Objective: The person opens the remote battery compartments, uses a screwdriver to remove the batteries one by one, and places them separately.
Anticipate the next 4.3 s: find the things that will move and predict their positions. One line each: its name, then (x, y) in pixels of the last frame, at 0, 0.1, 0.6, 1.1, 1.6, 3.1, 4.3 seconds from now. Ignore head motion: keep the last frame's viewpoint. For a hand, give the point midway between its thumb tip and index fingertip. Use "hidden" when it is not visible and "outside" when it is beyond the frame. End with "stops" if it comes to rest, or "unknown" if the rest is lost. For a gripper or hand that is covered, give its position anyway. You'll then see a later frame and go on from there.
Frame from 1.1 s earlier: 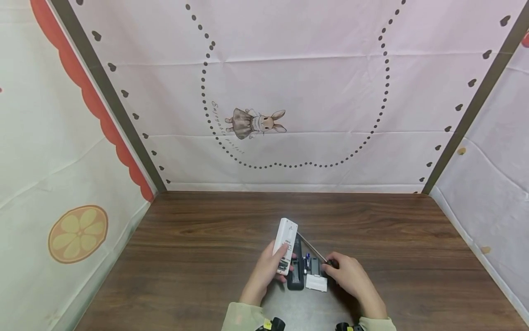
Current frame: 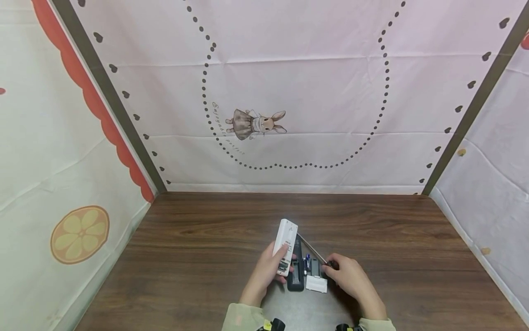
white remote control: (285, 246) (285, 246) (285, 246) (282, 244) (276, 236) (274, 230) (263, 228)
long black-handled screwdriver: (320, 257) (320, 256) (320, 257) (319, 254) (318, 246) (321, 244) (315, 244)
left hand: (276, 243) (276, 243) (276, 242) (275, 243) (269, 240) (270, 236) (255, 227)

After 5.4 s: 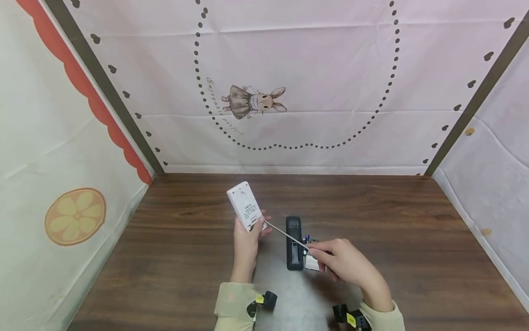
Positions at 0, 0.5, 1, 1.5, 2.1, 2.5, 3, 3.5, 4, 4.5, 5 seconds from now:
white remote control: (246, 206) (248, 209) (247, 208) (262, 214) (282, 218) (281, 218) (262, 212) (259, 212) (256, 210) (244, 209) (243, 211)
long black-handled screwdriver: (303, 245) (311, 249) (311, 248) (320, 238) (327, 231) (329, 230) (329, 230) (319, 246) (306, 254) (297, 257) (300, 256)
left hand: (246, 211) (247, 213) (246, 213) (258, 221) (269, 225) (269, 225) (258, 218) (247, 209) (242, 208) (239, 210) (238, 210)
right hand: (297, 252) (307, 253) (306, 252) (314, 242) (320, 236) (322, 234) (323, 236) (313, 248) (301, 257) (285, 260) (287, 257)

